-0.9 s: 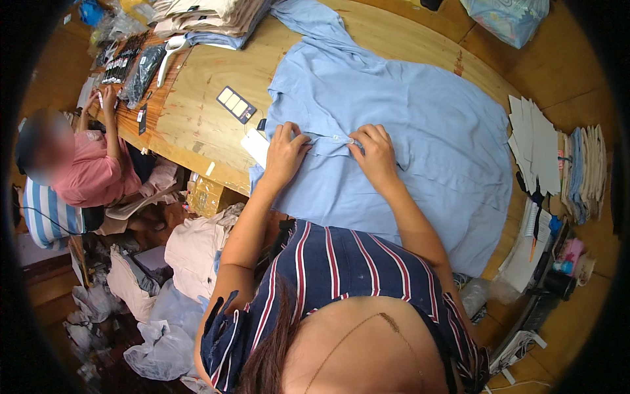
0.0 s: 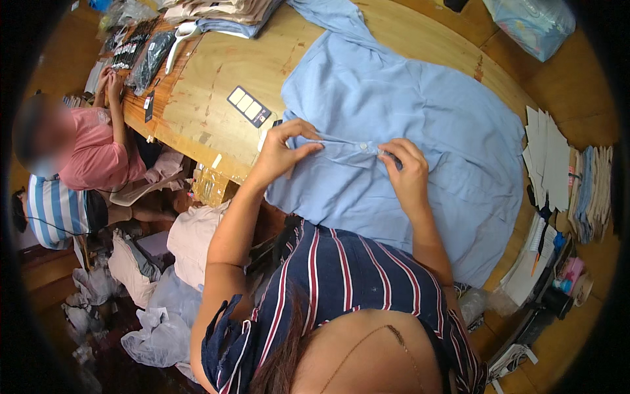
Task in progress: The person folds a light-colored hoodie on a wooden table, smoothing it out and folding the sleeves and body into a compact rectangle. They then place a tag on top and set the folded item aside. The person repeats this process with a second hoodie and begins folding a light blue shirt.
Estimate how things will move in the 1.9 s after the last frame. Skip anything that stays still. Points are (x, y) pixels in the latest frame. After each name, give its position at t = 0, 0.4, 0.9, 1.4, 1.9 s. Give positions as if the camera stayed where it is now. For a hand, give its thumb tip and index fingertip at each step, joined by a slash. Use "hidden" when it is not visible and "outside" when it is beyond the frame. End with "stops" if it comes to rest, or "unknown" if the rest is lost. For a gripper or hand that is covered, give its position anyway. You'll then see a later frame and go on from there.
left hand: (318, 146)/(316, 140) (304, 134)/(302, 127) (306, 131)/(305, 120) (286, 106)/(281, 100) (292, 53)/(287, 48)
right hand: (382, 156)/(385, 147) (350, 143)/(356, 133) (352, 145)/(357, 140) (473, 136)/(475, 133) (511, 133)/(511, 122)

